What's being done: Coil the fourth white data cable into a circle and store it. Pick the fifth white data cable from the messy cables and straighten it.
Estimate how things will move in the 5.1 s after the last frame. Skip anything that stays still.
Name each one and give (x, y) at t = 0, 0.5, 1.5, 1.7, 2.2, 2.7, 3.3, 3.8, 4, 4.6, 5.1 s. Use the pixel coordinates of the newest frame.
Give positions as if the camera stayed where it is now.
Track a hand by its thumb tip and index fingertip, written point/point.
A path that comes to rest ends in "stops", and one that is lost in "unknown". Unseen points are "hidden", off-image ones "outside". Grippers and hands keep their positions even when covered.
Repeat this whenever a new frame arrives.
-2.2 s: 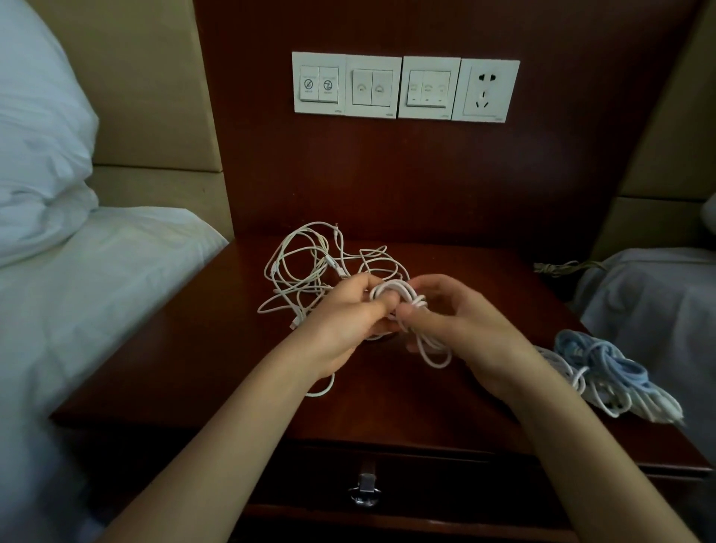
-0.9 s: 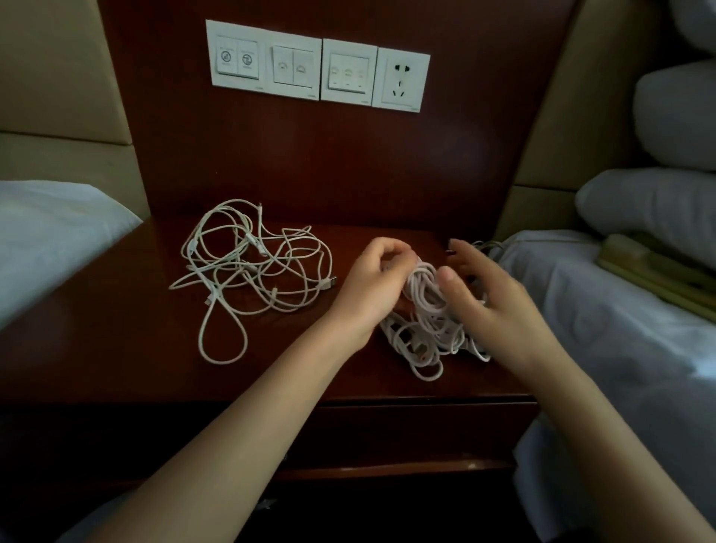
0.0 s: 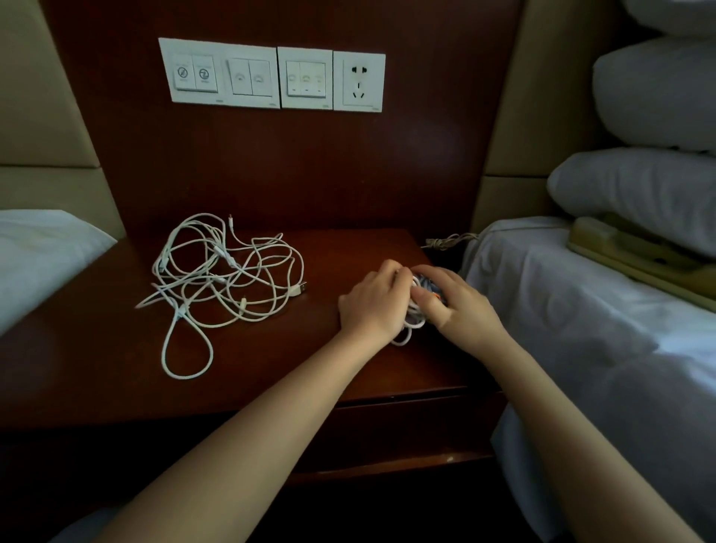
coiled white data cable: (414, 302) (397, 293) stops
long white data cable: (213, 280) (213, 280) (233, 275) (229, 263) (236, 239) (253, 260) (247, 243) (265, 218) (274, 220) (243, 217) (224, 201)
thin tangled white cables: (251, 269) (251, 269) (251, 269) (230, 274) (224, 262) (216, 256) (219, 255) (244, 235) (265, 233) (260, 239) (213, 225)
left hand: (403, 266)/(408, 280) (390, 270)/(387, 261) (243, 265)/(246, 245) (233, 227)/(243, 215) (248, 258)/(256, 247) (248, 261)/(239, 275) (208, 219)/(205, 233) (250, 158)/(254, 149) (263, 207)/(265, 210) (224, 158)/(224, 186) (198, 72)/(188, 94)
right hand: (407, 284)/(409, 263) (396, 281)/(395, 248) (253, 290)/(251, 265) (244, 260)/(249, 257) (259, 192)/(249, 201) (308, 265)/(301, 255) (285, 214)/(280, 226) (266, 50)/(262, 45) outside (297, 49)/(285, 43) (169, 114)/(201, 92)

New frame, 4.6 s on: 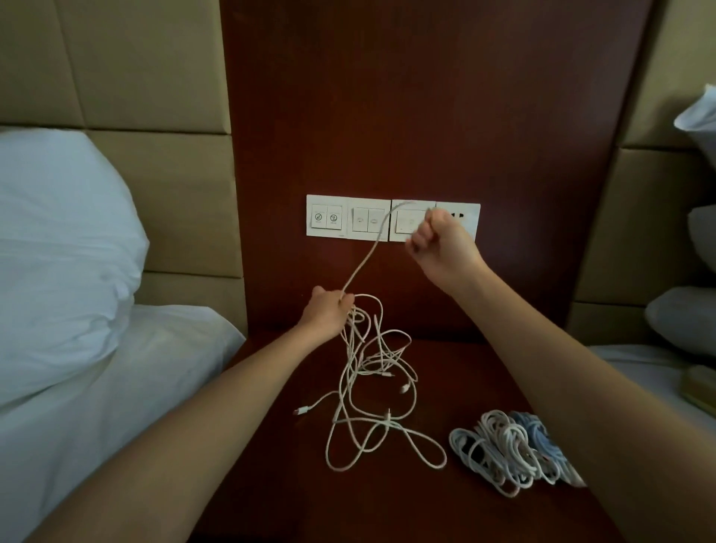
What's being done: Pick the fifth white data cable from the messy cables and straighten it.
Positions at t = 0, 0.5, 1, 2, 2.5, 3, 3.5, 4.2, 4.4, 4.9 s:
long white data cable: (360, 341) (347, 327) (340, 297) (345, 349) (353, 326) (343, 338) (384, 316) (339, 334) (331, 344) (355, 368)
thin tangled white cables: (375, 364) (350, 361) (350, 357) (329, 375) (330, 366) (330, 366) (362, 368) (320, 323) (318, 333) (300, 346)
left hand: (351, 293)/(349, 315) (348, 241)/(342, 259) (247, 222)/(262, 223) (301, 305)/(284, 290) (267, 227)/(279, 228) (320, 220)/(331, 222) (375, 343)/(374, 341) (319, 261)/(324, 259) (322, 263)/(328, 268) (298, 298)/(306, 294)
right hand: (424, 228)/(420, 231) (327, 274)/(346, 252) (386, 299)/(381, 305) (418, 259)/(405, 264) (410, 238)/(401, 239) (328, 317)/(322, 316) (403, 190)/(392, 186) (357, 314)/(353, 322) (334, 306)/(319, 329) (362, 324)/(366, 345)

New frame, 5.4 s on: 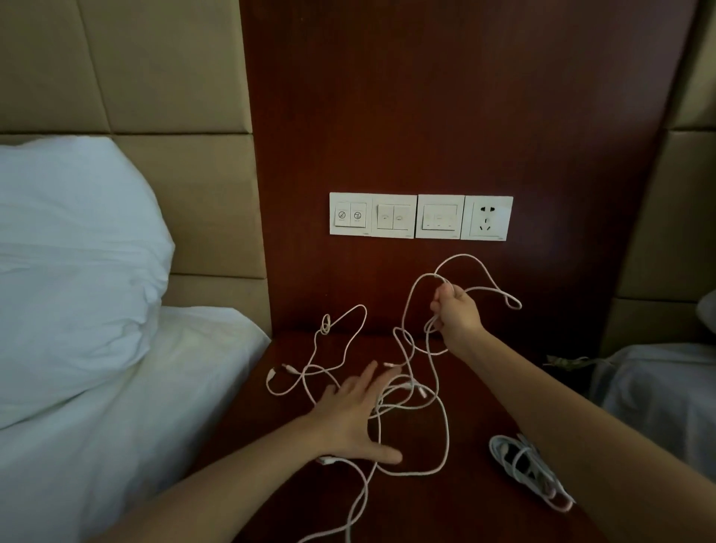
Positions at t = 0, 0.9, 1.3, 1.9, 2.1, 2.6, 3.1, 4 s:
long white data cable: (420, 353) (427, 312) (442, 270) (421, 263) (412, 273) (427, 337) (434, 370) (418, 313)
thin tangled white cables: (324, 364) (356, 345) (363, 345) (363, 345) (363, 345) (348, 363) (361, 393) (361, 393)
left hand: (401, 444)/(394, 360) (380, 377)/(365, 341) (429, 331)/(396, 275) (382, 211)/(385, 219) (367, 225)/(369, 236) (353, 336)/(350, 336) (408, 320)/(400, 280) (411, 251)/(436, 249)
right hand: (442, 288)/(435, 300) (460, 293)/(453, 301) (474, 235)/(467, 242) (438, 262)/(432, 291) (435, 281)/(429, 313) (492, 271)/(473, 281) (478, 314)/(455, 321) (477, 311)/(450, 322)

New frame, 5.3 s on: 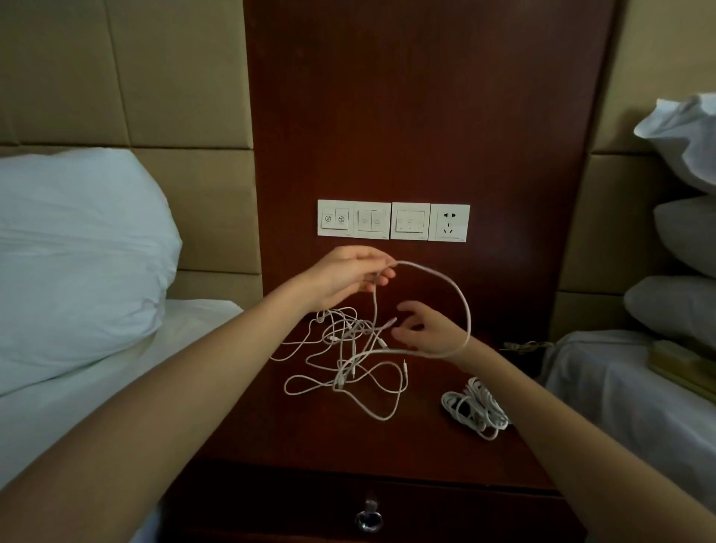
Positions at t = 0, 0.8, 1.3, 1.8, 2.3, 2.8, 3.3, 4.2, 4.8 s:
long white data cable: (408, 336) (426, 340) (407, 362) (429, 343) (422, 339) (414, 336) (388, 356) (405, 358) (383, 361)
thin tangled white cables: (336, 341) (327, 328) (324, 328) (342, 320) (323, 316) (314, 316) stops
left hand: (384, 267)/(395, 267) (353, 338)/(353, 316) (350, 340)/(360, 332) (329, 297)/(333, 302) (350, 334)/(346, 327) (376, 318)/(379, 322) (384, 303)/(395, 315) (403, 340)/(404, 333) (311, 306)/(316, 317)
right hand: (390, 330)/(392, 310) (413, 292)/(405, 297) (418, 316)/(412, 320) (453, 305)/(446, 312) (443, 284)/(435, 287) (422, 296)/(423, 301) (377, 317)/(377, 330) (418, 291)/(399, 291) (415, 331)/(416, 352)

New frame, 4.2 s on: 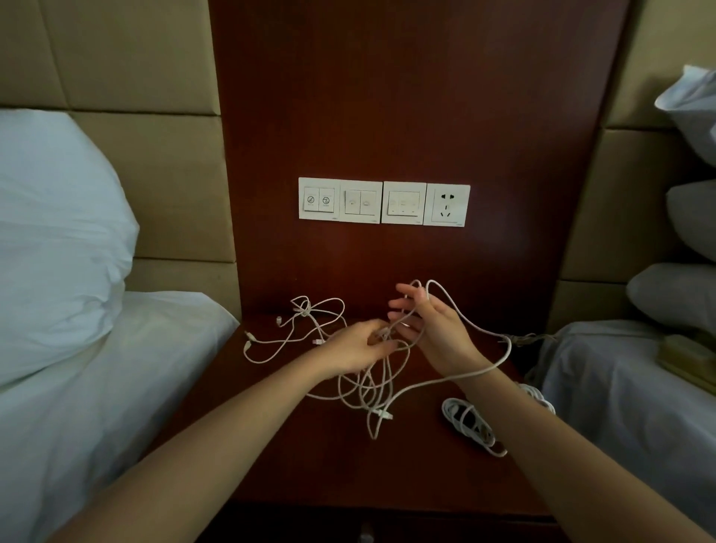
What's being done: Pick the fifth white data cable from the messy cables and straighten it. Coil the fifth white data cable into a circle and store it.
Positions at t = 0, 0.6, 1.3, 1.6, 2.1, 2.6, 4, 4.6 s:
long white data cable: (403, 364) (377, 365) (370, 368) (368, 373) (382, 362) (379, 367) (364, 360) (377, 387)
left hand: (400, 343)/(400, 333) (293, 303)/(298, 316) (367, 356)/(362, 353) (359, 347)/(360, 354) (357, 343)/(363, 343) (360, 358)/(363, 351) (315, 252)/(324, 257) (370, 319)/(384, 325)
right hand: (417, 287)/(395, 288) (412, 331)/(414, 355) (357, 368)/(360, 386) (358, 359)/(364, 377) (361, 351)/(372, 350) (367, 353)/(369, 360) (423, 330)/(425, 348) (400, 318)/(376, 317)

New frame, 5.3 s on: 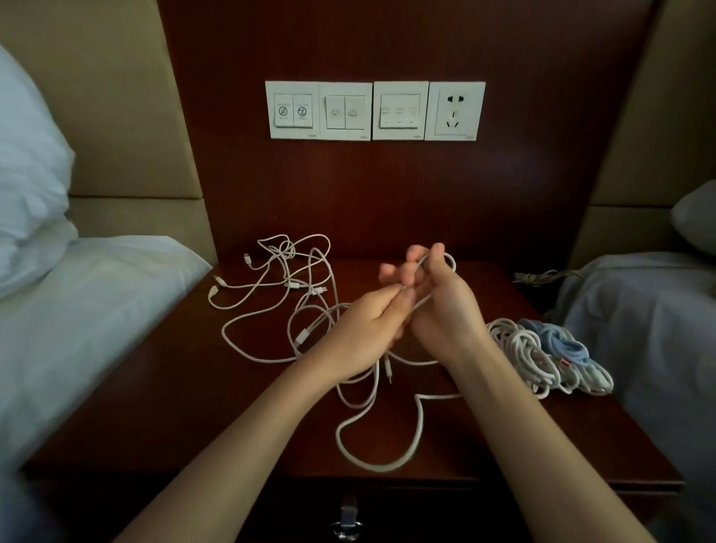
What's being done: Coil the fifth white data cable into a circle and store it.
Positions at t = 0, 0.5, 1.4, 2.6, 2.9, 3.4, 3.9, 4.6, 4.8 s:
long white data cable: (375, 364) (348, 343) (345, 336) (363, 331) (377, 336) (383, 332) (376, 319) (385, 330) (383, 331)
left hand: (418, 293)/(421, 317) (381, 294)/(382, 298) (367, 308)/(363, 302) (393, 276)/(409, 259) (414, 301)/(432, 282) (406, 308)/(417, 285) (370, 284)/(370, 279) (410, 290)/(399, 277) (395, 279)/(380, 282)
right hand: (436, 242)/(406, 256) (475, 234)/(449, 219) (388, 244)/(362, 274) (416, 230)/(386, 239) (440, 244)/(414, 239) (487, 247)/(458, 250) (449, 242)/(420, 258) (397, 252)/(350, 276) (388, 245)/(340, 286)

